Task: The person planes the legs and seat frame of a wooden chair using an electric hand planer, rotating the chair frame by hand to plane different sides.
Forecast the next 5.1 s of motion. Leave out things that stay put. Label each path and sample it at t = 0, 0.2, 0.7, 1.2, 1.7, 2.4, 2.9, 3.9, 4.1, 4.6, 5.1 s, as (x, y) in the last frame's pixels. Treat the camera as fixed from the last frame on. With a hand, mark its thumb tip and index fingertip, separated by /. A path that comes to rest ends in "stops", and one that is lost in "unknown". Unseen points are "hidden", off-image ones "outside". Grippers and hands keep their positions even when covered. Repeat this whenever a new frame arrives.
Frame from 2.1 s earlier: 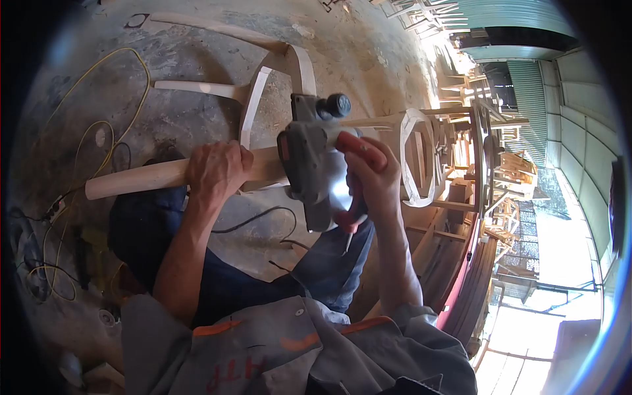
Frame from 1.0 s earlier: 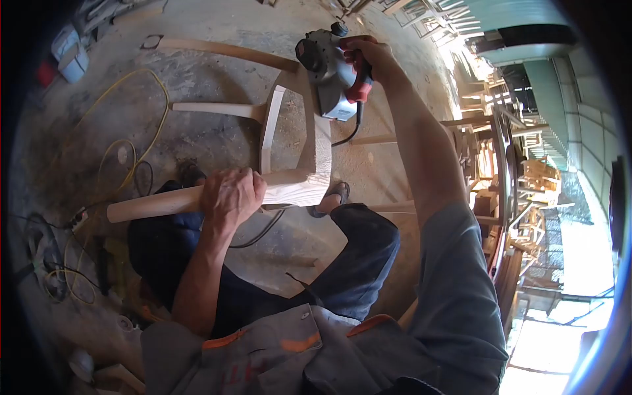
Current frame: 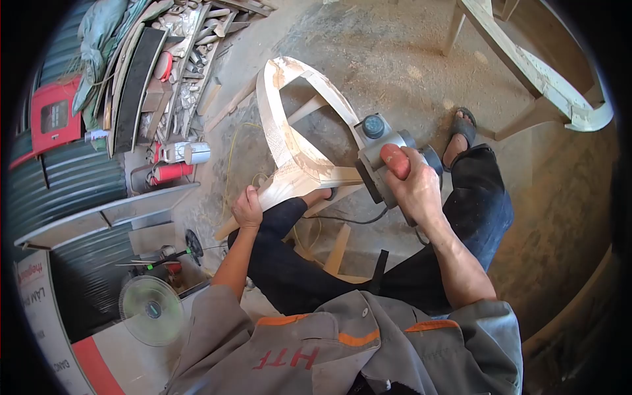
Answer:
grey electric hand planer with red handle: (389, 166) (387, 164) (270, 204) (238, 161) (235, 125) (245, 126) (254, 186) (239, 95) (250, 73) (275, 94) (393, 162)
pale wooden chair frame: (294, 143) (295, 142) (266, 155) (247, 157) (248, 155) (246, 163) (246, 163) (245, 158) (244, 158) (262, 154) (299, 136)
right hand: (393, 172)/(401, 151) (395, 171)/(411, 144) (273, 212)/(288, 183) (223, 151)/(233, 132) (214, 103)/(222, 96) (224, 108)/(229, 101) (238, 180)/(247, 156) (211, 79)/(219, 73) (218, 58)/(226, 55) (266, 66)/(268, 55) (403, 160)/(409, 143)

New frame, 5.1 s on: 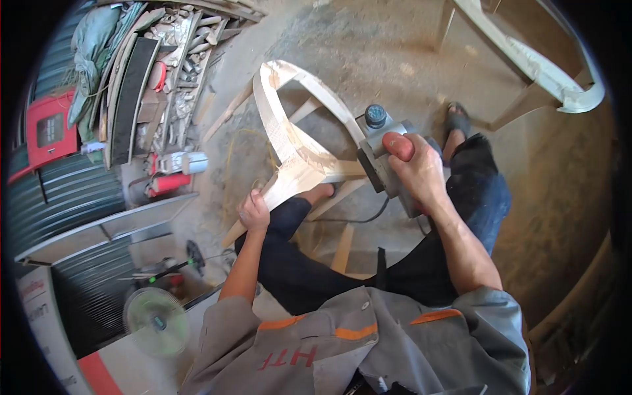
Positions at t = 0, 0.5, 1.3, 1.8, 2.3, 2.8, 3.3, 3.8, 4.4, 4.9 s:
grey electric hand planer with red handle: (388, 158) (399, 137) (289, 217) (257, 182) (240, 137) (244, 87) (259, 70) (356, 146) (400, 175) (405, 173)
pale wooden chair frame: (294, 138) (292, 141) (267, 155) (245, 160) (242, 161) (242, 163) (254, 155) (297, 140) (298, 133) (292, 105)
left hand: (256, 190)/(261, 190) (252, 190)/(257, 191) (252, 197)/(256, 202) (246, 202)/(253, 208) (248, 202)/(253, 209) (248, 202)/(253, 209) (245, 200)/(251, 207) (248, 195)/(252, 200) (285, 188)/(258, 172) (236, 118)/(221, 98)
right hand: (398, 155)/(402, 139) (407, 150)/(416, 128) (294, 224)/(308, 193) (245, 176)/(256, 152) (217, 119)/(225, 106) (213, 74)/(220, 68) (231, 47)/(240, 42) (353, 128)/(357, 119) (388, 152)/(399, 142) (398, 154)/(406, 143)

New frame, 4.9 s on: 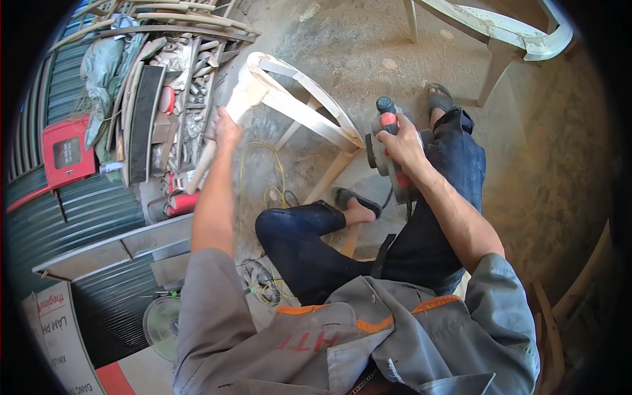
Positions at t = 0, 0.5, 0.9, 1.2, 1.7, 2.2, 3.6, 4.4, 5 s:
grey electric hand planer with red handle: (391, 150) (379, 143) (389, 130) (385, 128) (387, 137) (388, 145) (392, 150) (361, 137) (297, 165)
pale wooden chair frame: (286, 109) (277, 93) (283, 90) (280, 89) (286, 122) (283, 128) (290, 97) (284, 155) (277, 158)
left hand: (238, 125)/(223, 109) (226, 84)/(207, 69) (330, 148)/(314, 140) (325, 152)/(309, 145) (285, 186)/(273, 179) (289, 198)/(274, 189) (273, 129)/(254, 120) (266, 180)/(251, 172) (248, 160)/(254, 171)
right hand: (380, 133)/(388, 123) (373, 133)/(384, 118) (382, 128)/(392, 112) (379, 127)/(384, 112) (378, 130)/(387, 116) (377, 133)/(390, 114) (379, 135)/(392, 122) (364, 127)/(368, 110) (300, 171)/(311, 143)

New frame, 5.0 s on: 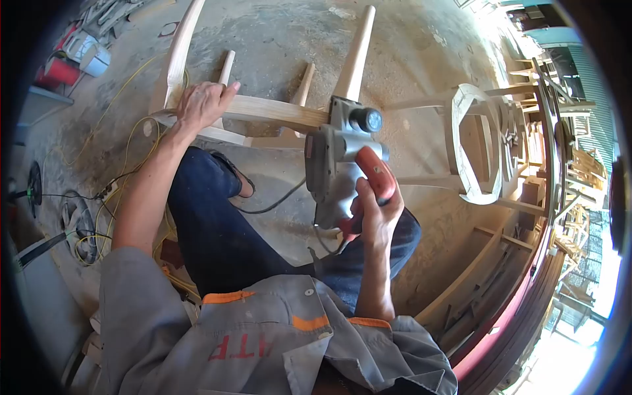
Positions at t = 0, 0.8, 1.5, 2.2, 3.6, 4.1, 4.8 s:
grey electric hand planer with red handle: (344, 163) (352, 129) (348, 129) (349, 129) (359, 174) (346, 134) (343, 162)
right hand: (363, 179)/(377, 162) (382, 130)/(383, 115) (373, 130)/(378, 114) (374, 128)/(378, 113) (377, 186)/(393, 166) (369, 144)/(382, 126) (362, 182)/(377, 157)

